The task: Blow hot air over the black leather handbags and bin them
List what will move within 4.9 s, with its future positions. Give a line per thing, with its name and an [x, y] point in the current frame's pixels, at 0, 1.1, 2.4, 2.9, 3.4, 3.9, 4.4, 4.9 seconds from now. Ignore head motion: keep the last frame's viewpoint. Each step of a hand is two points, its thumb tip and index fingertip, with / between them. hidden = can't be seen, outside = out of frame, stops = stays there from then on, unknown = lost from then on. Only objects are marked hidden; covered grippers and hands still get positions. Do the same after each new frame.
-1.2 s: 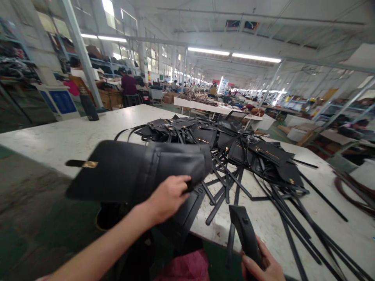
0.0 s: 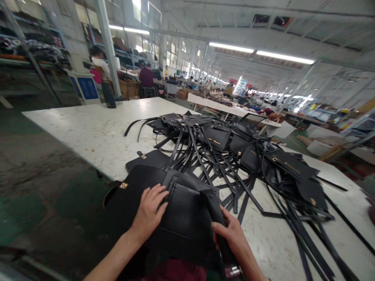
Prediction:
black leather handbag: [164, 209] [156, 222] [155, 220] [154, 220] [154, 217] [168, 199] [167, 202] [169, 204]
black hot air blower nozzle with hose: [217, 221] [200, 218] [183, 211] [182, 212] [171, 190] [187, 196] [179, 189] [180, 193]
left hand: [164, 204]/[169, 195] [155, 184]/[155, 180] [155, 179]/[158, 180] [155, 180]/[157, 180] [155, 181]/[157, 181] [157, 169]/[158, 172] [157, 174]/[159, 173] [158, 173]/[159, 176]
right hand: [212, 222]/[216, 204] [195, 225]/[204, 206] [178, 213]/[178, 198] [175, 209]/[176, 205] [166, 185]/[168, 182] [184, 200]/[184, 190] [173, 186]/[175, 181] [174, 189]/[175, 187]

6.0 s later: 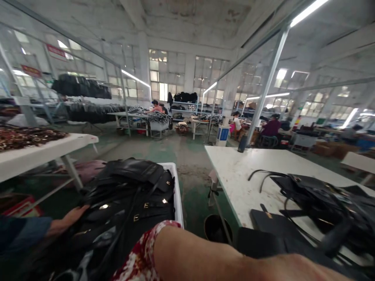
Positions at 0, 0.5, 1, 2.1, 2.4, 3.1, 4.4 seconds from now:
black leather handbag: [308, 277] [309, 274] [303, 262] [304, 277] [307, 275] [303, 269] [297, 262]

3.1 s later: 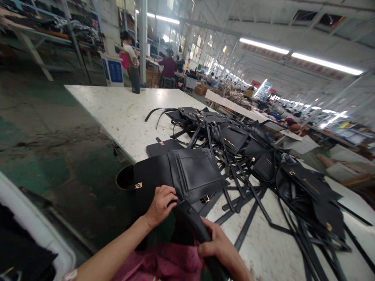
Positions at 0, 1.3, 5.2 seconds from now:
black leather handbag: [179, 176] [176, 175] [182, 194]
black hot air blower nozzle with hose: [196, 230] [226, 199] [218, 232]
left hand: [176, 201]/[177, 201] [183, 200]/[191, 197] [166, 196]/[169, 182]
right hand: [202, 254]/[193, 227] [221, 194]/[222, 187] [223, 253]/[212, 217]

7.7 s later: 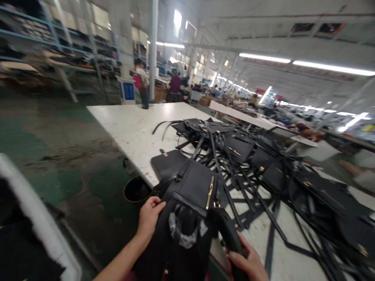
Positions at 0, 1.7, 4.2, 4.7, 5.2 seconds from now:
black leather handbag: [187, 209] [195, 183] [199, 192] [199, 213] [204, 213]
black hot air blower nozzle with hose: [230, 237] hidden hidden [192, 225] [186, 226]
left hand: [165, 202]/[160, 203] [169, 219]/[172, 193] [84, 261]/[94, 251] [168, 213]/[173, 213] [169, 216]/[175, 217]

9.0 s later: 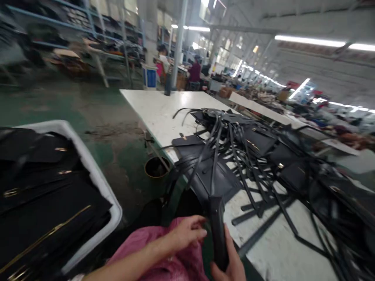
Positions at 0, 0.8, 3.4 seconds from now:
left hand: [209, 233]/[210, 226] [210, 205]/[207, 204] unknown

